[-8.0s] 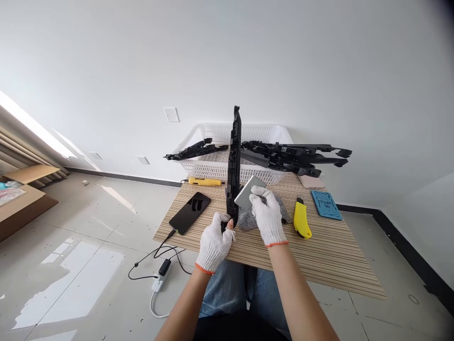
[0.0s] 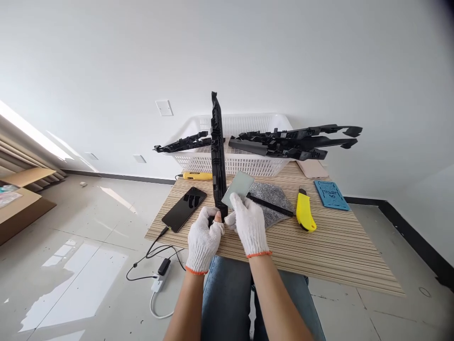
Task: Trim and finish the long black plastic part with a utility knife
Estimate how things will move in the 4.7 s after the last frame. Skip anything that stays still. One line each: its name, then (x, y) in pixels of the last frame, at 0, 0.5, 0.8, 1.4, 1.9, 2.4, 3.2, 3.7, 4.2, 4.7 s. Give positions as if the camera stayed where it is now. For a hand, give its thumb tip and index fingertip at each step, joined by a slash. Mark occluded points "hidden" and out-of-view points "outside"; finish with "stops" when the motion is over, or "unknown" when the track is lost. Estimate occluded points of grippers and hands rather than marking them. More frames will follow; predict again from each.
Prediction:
long black plastic part: (218, 154) (223, 161) (224, 160) (234, 159) (238, 156) (237, 159) (232, 163) (231, 162) (231, 159) (228, 160)
white and grey-green sanding block: (238, 190) (244, 199) (239, 214) (244, 215) (233, 218) (233, 221) (245, 214) (242, 217) (240, 220) (246, 216)
left hand: (218, 214)/(219, 218) (231, 226)/(220, 218) (224, 230)/(219, 215) (217, 238)/(224, 222) (222, 234)/(229, 217) (226, 233)/(226, 226) (223, 236)/(225, 223) (224, 236)/(225, 223) (227, 233)/(226, 223) (224, 235)/(222, 223)
right hand: (234, 193)/(230, 207) (247, 201)/(249, 192) (243, 211)/(243, 201) (244, 214)/(260, 202) (239, 213)/(245, 203) (242, 214)/(249, 204) (250, 213)/(260, 200) (247, 216)/(255, 200) (247, 215)/(253, 202) (252, 213)/(255, 204)

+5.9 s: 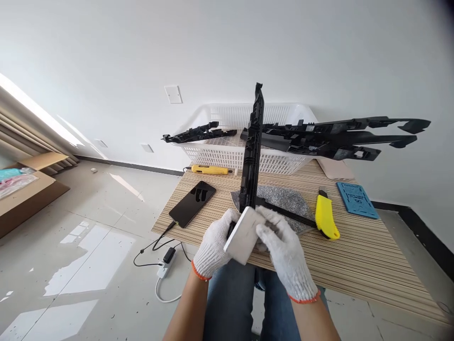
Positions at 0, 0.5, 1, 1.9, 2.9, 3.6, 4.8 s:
long black plastic part: (252, 154) (253, 159) (250, 158) (249, 157) (247, 158) (244, 164) (273, 158)
white and grey-green sanding block: (245, 235) (252, 216) (271, 209) (240, 238) (262, 214) (300, 187) (300, 187)
yellow corded rotary tool: (211, 170) (211, 170) (211, 170) (211, 170) (211, 170) (211, 170) (194, 168)
left hand: (239, 239)/(238, 231) (237, 241)/(239, 227) (235, 240)/(236, 227) (241, 240)/(238, 229) (233, 241)/(235, 226) (243, 236)/(262, 212) (180, 172)/(180, 166)
right hand: (259, 219)/(260, 208) (273, 224)/(266, 213) (278, 224)/(281, 221) (256, 218)/(260, 208) (274, 210)/(277, 206) (248, 231)/(263, 201) (283, 222)/(274, 213)

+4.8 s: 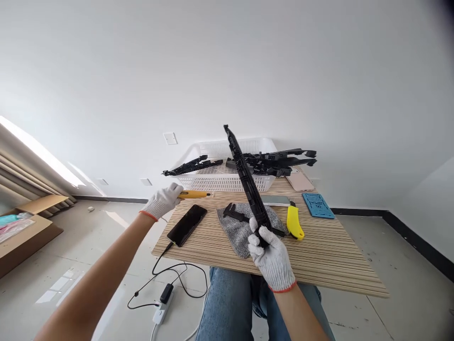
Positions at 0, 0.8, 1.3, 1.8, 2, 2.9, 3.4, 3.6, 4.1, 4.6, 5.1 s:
long black plastic part: (245, 180) (154, 199) (155, 219) (162, 212) (166, 208) (166, 207) (167, 207) (168, 208) (172, 208) (174, 204) (173, 201)
yellow corded rotary tool: (190, 194) (137, 209) (89, 222) (118, 217) (122, 213) (131, 207) (133, 209) (135, 211) (141, 217) (148, 224) (149, 226)
right hand: (258, 228)/(253, 222) (192, 219)/(174, 208) (182, 228)/(169, 220) (186, 222)/(175, 211) (187, 220)/(177, 208) (190, 218)/(175, 208) (187, 218)/(174, 210) (188, 217)/(174, 210) (188, 216)/(176, 207) (190, 214)/(180, 204) (190, 214)/(181, 203)

